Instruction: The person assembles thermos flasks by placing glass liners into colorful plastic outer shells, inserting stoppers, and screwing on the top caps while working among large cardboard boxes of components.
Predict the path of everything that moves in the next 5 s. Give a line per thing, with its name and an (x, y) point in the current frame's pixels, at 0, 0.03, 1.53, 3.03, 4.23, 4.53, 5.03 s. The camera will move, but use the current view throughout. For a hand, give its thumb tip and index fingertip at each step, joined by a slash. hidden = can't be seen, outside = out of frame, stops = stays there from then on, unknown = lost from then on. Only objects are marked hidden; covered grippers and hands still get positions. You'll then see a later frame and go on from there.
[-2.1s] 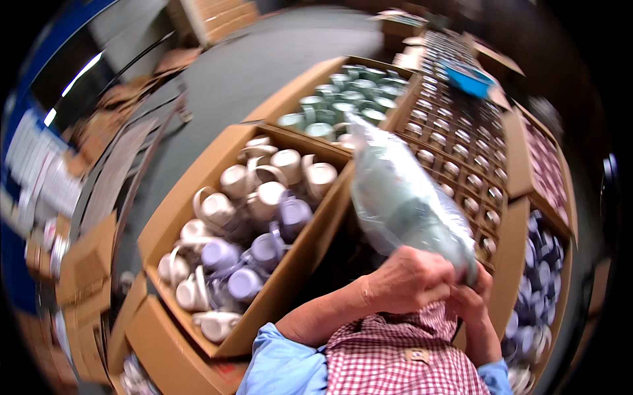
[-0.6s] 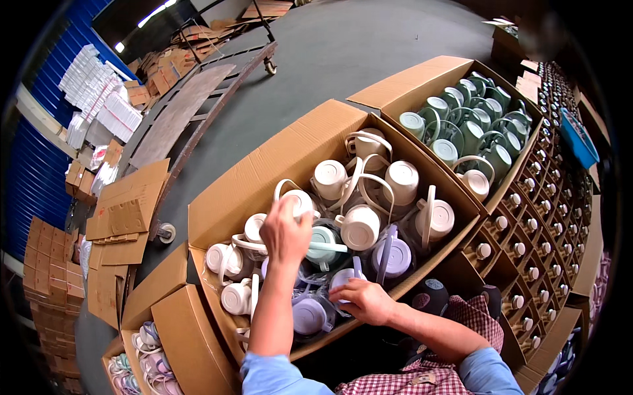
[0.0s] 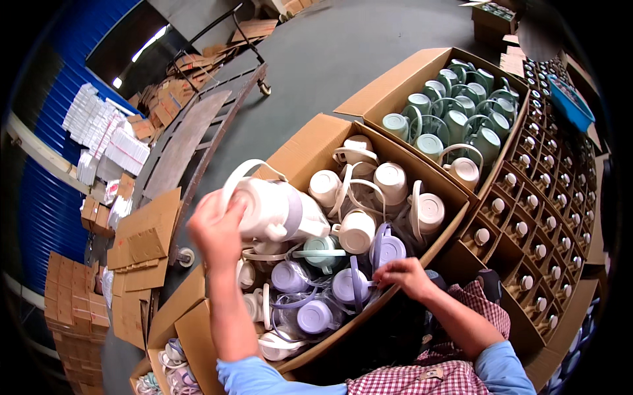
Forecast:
white thermos shell: (277, 210) (273, 213) (524, 315) (495, 333) (489, 318) stops
grey-purple thermos base cap: hidden hidden (538, 261) (519, 282) (521, 163) (473, 186) (473, 150)
silver glass liner: (520, 230) (520, 230) (520, 230) (520, 230) (520, 230) (511, 232) (584, 184)
left hand: (239, 204)/(232, 195) (232, 216)/(223, 204) (516, 202)/(539, 226) (490, 269)/(514, 234) (504, 181)/(511, 154) (449, 177)/(460, 171) (512, 162)/(538, 168)
right hand: (384, 279)/(378, 277) (385, 272)/(379, 270) (566, 258)/(546, 249) (547, 274)/(531, 275) (523, 200)/(519, 193) (513, 231)/(514, 215) (555, 264)/(573, 220)

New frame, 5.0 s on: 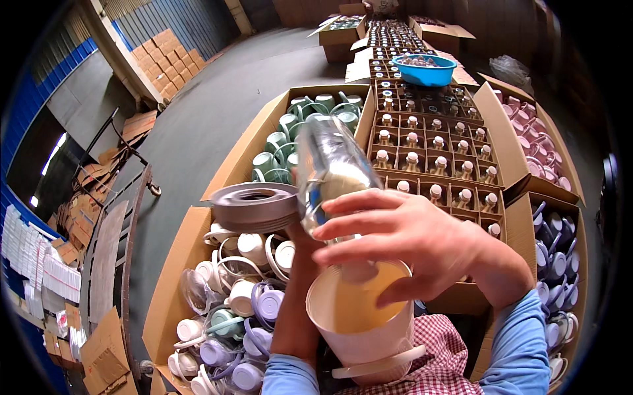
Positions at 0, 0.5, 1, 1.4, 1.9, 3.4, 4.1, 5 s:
grey-purple thermos base cap: (257, 205) (233, 280) (229, 263) (239, 255) (261, 215) (360, 276) (338, 280) (366, 268)
silver glass liner: (336, 178) (349, 290) (355, 298) (362, 305) (356, 302) hidden hidden hidden
left hand: (301, 192)/(345, 174) (288, 264)/(305, 282) (294, 254)/(314, 213) (301, 248)/(322, 212) (248, 232)/(271, 209) (350, 335)/(351, 290) (271, 249)/(321, 243) (318, 250)/(353, 261)
right hand: (367, 263)/(326, 226) (360, 293)/(337, 251) (397, 305)/(346, 287) (345, 310)/(369, 270) (371, 319)/(355, 288) (396, 196)/(366, 209) (361, 243)/(337, 247) (339, 133)/(363, 174)

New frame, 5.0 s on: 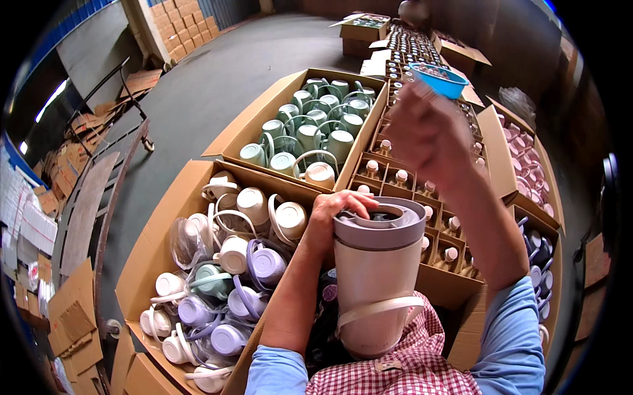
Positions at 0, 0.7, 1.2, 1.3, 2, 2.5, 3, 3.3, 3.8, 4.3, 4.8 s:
white thermos shell: (378, 284) (389, 273) (418, 282) (416, 282) (417, 289) (393, 284) (369, 285) (370, 285) (379, 296) (362, 295) (382, 322)
grey-purple thermos base cap: (380, 221) (395, 218) (451, 222) (451, 223) (457, 228) (408, 213) (369, 217) (369, 232) (366, 224) (367, 238) (397, 280)
left hand: (341, 197)/(367, 216) (394, 222)/(406, 220) (407, 234)/(410, 236) (405, 238)/(407, 238) (390, 236)/(390, 248) (363, 232)/(370, 240) (377, 244)/(369, 225) (356, 245)/(358, 237) (385, 256)/(379, 241) (368, 265)/(369, 249) (391, 242)/(404, 265)
right hand: (402, 88)/(414, 119) (421, 189)/(404, 200) (369, 182)/(357, 180) (369, 171)/(366, 181) (469, 87)/(418, 99) (469, 126)/(434, 121) (396, 166)/(347, 171) (424, 181)/(363, 189) (427, 170)/(359, 181) (419, 205)/(382, 232) (406, 286)/(399, 273)

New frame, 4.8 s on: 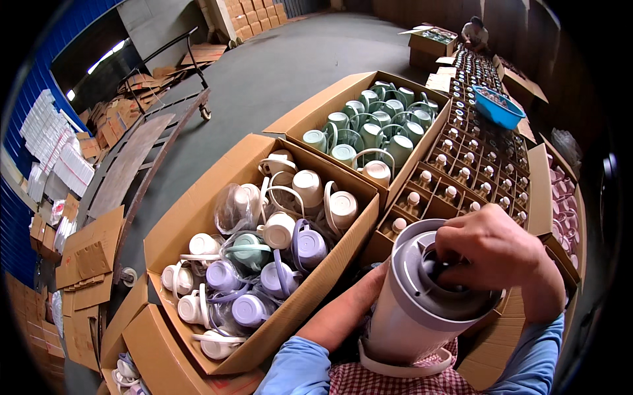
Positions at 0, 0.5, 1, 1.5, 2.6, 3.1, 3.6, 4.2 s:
white thermos shell: (410, 321) (417, 307) (409, 300) (390, 287) (390, 287) (346, 302) (398, 249) (410, 177)
grey-purple thermos base cap: (442, 275) (459, 263) (443, 245) (404, 225) (404, 225) (289, 266) (355, 187) (363, 107)
clear plastic bag: (235, 207) (235, 207) (235, 207) (232, 206) (387, 226) (315, 245) (355, 194) (407, 166)
left hand: (435, 246)/(441, 272) (392, 233)/(398, 265) (384, 299)/(368, 301) (260, 216)/(242, 206) (335, 237)/(323, 202) (293, 292)/(292, 278) (333, 231)/(335, 237) (462, 277)/(464, 270)
right hand: (450, 280)/(447, 266) (465, 264)/(453, 257) (438, 234)/(440, 220) (413, 176)/(414, 174) (469, 262)/(462, 262) (424, 326)/(411, 317) (426, 357)/(430, 351) (463, 279)/(470, 257)

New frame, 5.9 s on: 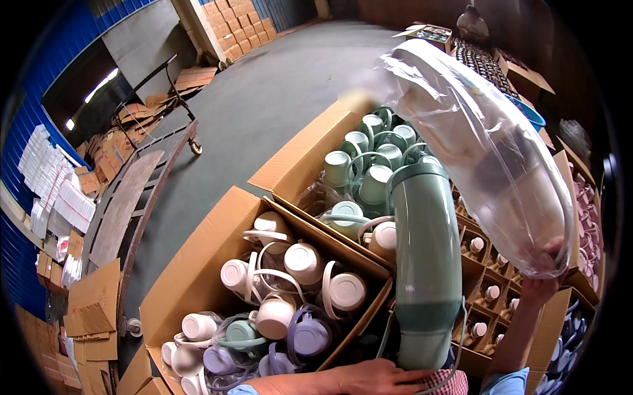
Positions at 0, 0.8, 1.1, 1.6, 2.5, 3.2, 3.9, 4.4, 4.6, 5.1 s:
white thermos shell: (480, 158) (445, 146) (383, 142) (324, 151) (314, 197) stops
grey-purple thermos base cap: (415, 67) (361, 87) (308, 141) hidden hidden hidden hidden hidden hidden hidden
clear plastic bag: (470, 158) (437, 146) (377, 140) (330, 163) (335, 179) hidden hidden hidden hidden hidden
green thermos shell: (427, 262) (443, 261) (443, 261) (443, 261) (443, 261) (502, 291) (474, 283) (414, 362) (416, 363) (406, 372)
clear plastic bag: (318, 200) (323, 194) (305, 243) (322, 282) (327, 282) stops
dark green thermos base cap: (417, 173) (463, 196) (483, 207) (483, 207) (483, 207) (570, 248) (569, 230) (472, 296) (477, 305) (420, 311)
left hand: (397, 394)/(419, 385) (325, 175)/(324, 179) (337, 329)/(329, 325) (333, 394)/(333, 393) (280, 388)/(310, 380) (436, 387)/(429, 382) (385, 343)/(375, 317) (384, 331)/(399, 322) (411, 304)/(435, 310) (349, 277)/(393, 281)
right hand: (546, 261)/(557, 243) (536, 218)/(533, 181) (447, 154)/(441, 142) (336, 105)/(319, 104) (516, 199)/(517, 198) (567, 236)/(568, 237) (573, 240)/(573, 240) (434, 339)/(444, 328) (432, 344)/(437, 335) (515, 329)/(483, 323)

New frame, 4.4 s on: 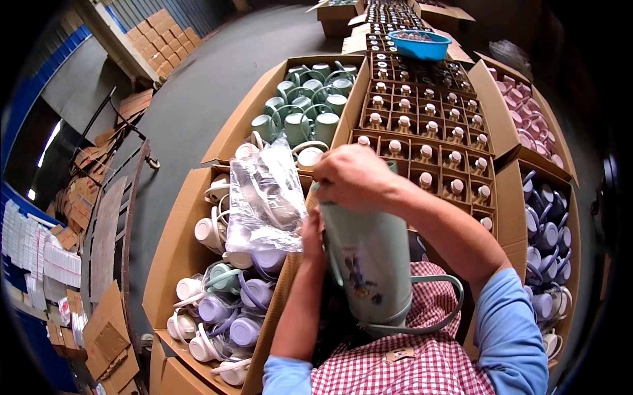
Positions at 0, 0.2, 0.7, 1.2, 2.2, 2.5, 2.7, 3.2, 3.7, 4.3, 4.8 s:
green thermos shell: (368, 252) (370, 252) (357, 254) (347, 260) (348, 246) (353, 259) (351, 265) (350, 250) stops
dark green thermos base cap: (381, 170) (387, 173) (345, 198) (328, 213) (332, 195) (342, 202) (338, 212) (306, 163) (311, 147) (282, 165) (278, 161)
silver glass liner: (357, 164) (357, 164) (357, 164) (357, 164) (357, 164) (357, 164) (357, 164) (357, 164) (356, 173) (355, 180) (335, 128)
left hand: (311, 211)/(326, 208) (334, 194)/(358, 194) (270, 179)/(305, 174) (260, 181)/(318, 162) (288, 157)/(326, 162) (304, 166)/(327, 177) (307, 181)/(331, 192) (282, 116)/(303, 127) (325, 131)/(312, 123) (258, 148)/(259, 142) (302, 151)/(319, 142)
right hand: (333, 188)/(340, 180) (329, 189)/(334, 184) (378, 144)/(360, 158) (358, 165)/(343, 180) (361, 131)/(355, 168) (369, 147)/(361, 178) (363, 168)/(357, 193) (347, 125)/(337, 128) (322, 133)/(321, 122) (357, 181)/(354, 172) (343, 164)/(309, 146)

